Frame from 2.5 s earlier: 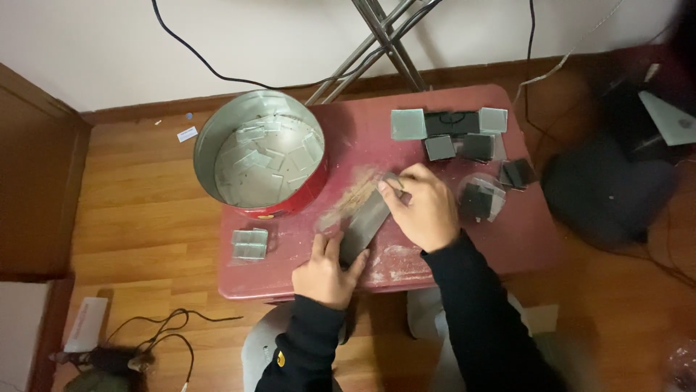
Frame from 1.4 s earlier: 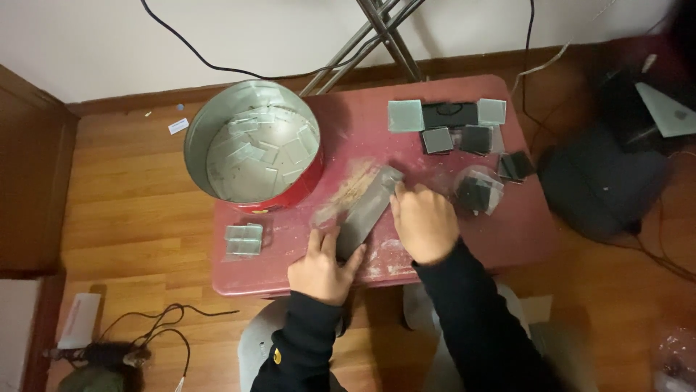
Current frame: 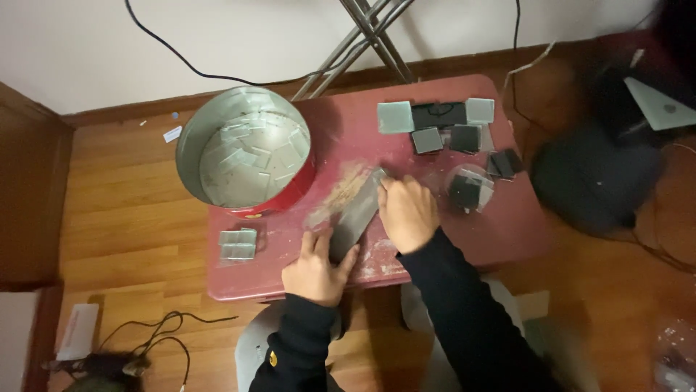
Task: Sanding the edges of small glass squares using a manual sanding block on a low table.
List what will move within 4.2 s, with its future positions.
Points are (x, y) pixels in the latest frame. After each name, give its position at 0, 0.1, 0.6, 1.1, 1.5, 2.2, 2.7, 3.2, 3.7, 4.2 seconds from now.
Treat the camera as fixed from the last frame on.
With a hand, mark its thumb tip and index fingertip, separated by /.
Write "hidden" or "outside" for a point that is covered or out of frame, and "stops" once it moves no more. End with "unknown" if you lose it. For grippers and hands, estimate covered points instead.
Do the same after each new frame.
right hand: (382, 191)/(383, 186) (380, 199)/(384, 185) (392, 208)/(387, 183) (389, 200)/(385, 190) (384, 196)/(383, 182) stops

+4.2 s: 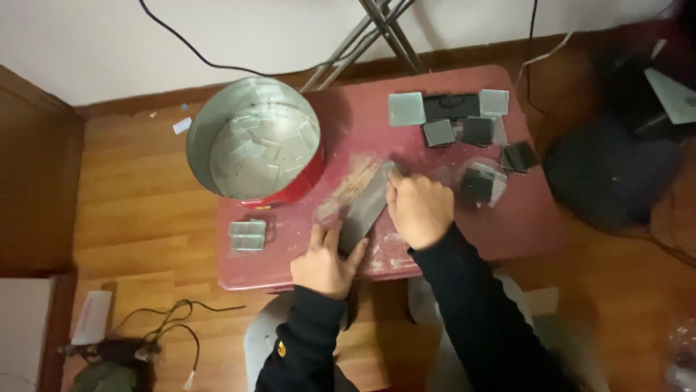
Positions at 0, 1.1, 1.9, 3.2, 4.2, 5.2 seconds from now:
right hand: (393, 187)/(391, 179) (397, 191)/(392, 183) (396, 195)/(402, 200) (395, 191)/(403, 197) (396, 190)/(408, 200) (396, 189)/(396, 181)

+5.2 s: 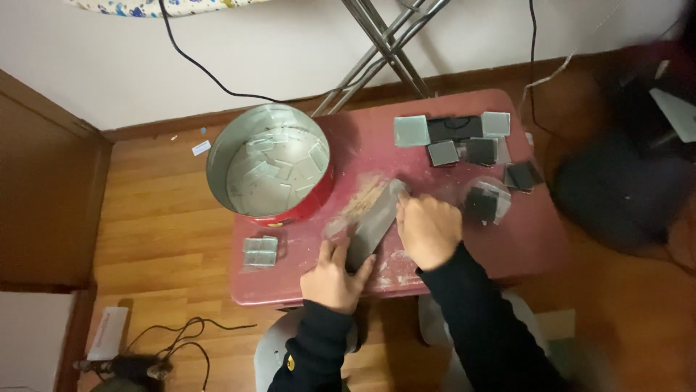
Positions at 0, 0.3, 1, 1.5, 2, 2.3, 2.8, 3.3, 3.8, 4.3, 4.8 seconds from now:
small clear glass piece: (400, 191) (401, 189) (400, 191) (401, 191) (405, 193) (401, 197) (378, 224) (366, 246) (365, 249) (369, 258) (369, 264)
left hand: (373, 258)/(348, 242) (372, 259)/(348, 241) (373, 257)/(347, 240) (375, 261)/(351, 244) (377, 262)/(353, 244) (376, 262)/(353, 247) (371, 253)/(353, 234) (358, 251)/(356, 246) (355, 253)/(360, 255) (361, 265)/(358, 271) (357, 274)/(358, 265)
right hand: (403, 208)/(403, 200) (404, 206)/(407, 204) (402, 210)/(409, 213) (403, 209)/(401, 202) (412, 196)/(414, 196) (413, 192)/(401, 197) (396, 218)/(384, 225) (385, 239)/(373, 241) (384, 242)/(372, 243) (388, 247)/(376, 255) (386, 254)/(375, 264)

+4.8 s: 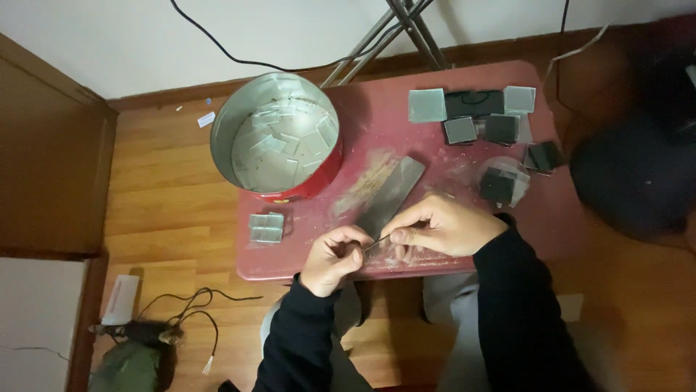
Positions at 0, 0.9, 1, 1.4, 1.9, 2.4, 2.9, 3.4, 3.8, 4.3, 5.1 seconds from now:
small clear glass piece: (375, 243) (371, 225) (369, 223) (354, 212) (375, 209) (375, 221) (377, 218) (350, 209) (385, 191) (390, 203) (398, 213)
left hand: (363, 252)/(364, 243) (353, 222)/(350, 221) (346, 220)/(345, 220) (338, 217)/(332, 211) (381, 236)/(359, 216) (382, 238)/(360, 218) (373, 227)/(355, 205) (359, 221)/(333, 197) (360, 220)/(342, 203) (351, 210)/(347, 202) (355, 209)/(355, 204)
right hand: (394, 234)/(382, 243) (396, 216)/(389, 224) (391, 213)/(387, 217) (369, 205)/(362, 201) (374, 188)/(371, 189) (371, 190)/(372, 196) (365, 201)/(367, 191) (348, 213)/(357, 194) (391, 197)/(396, 187) (397, 213)/(384, 205) (412, 233)/(396, 215)

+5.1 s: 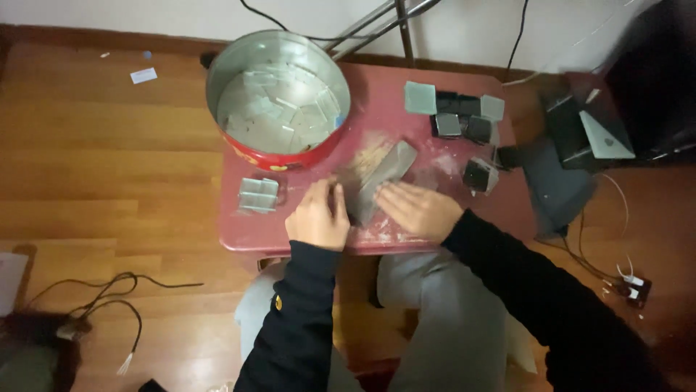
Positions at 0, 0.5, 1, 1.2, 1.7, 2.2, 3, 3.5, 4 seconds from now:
small clear glass piece: (377, 195) (379, 203) (380, 194) (380, 187) (385, 178) (382, 175) (374, 180) stops
left hand: (339, 186)/(337, 182) (346, 194)/(351, 181) (333, 190)/(341, 170) (339, 192)/(347, 177) (347, 202)/(329, 185) (355, 235)/(311, 187) (362, 228)/(324, 175) stops
right hand: (389, 215)/(375, 197) (390, 228)/(373, 207) (389, 215)/(375, 197) (389, 204)/(377, 192) (389, 191)/(380, 181) (388, 189)/(379, 179) (381, 194)/(373, 185) stops

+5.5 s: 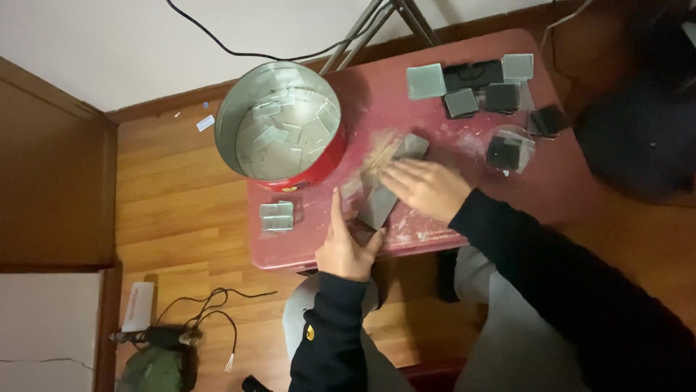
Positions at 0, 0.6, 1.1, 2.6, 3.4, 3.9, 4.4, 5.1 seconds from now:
small clear glass piece: (383, 172) (376, 181) (383, 179) (381, 175) (383, 196) (380, 204) (381, 201) (387, 182)
right hand: (393, 183)/(381, 174) (387, 195)/(376, 188) (391, 191)/(381, 183) (393, 189)/(382, 181) (393, 210)/(382, 201) (390, 218)/(377, 207) (390, 214)/(377, 204) (394, 193)/(386, 186)

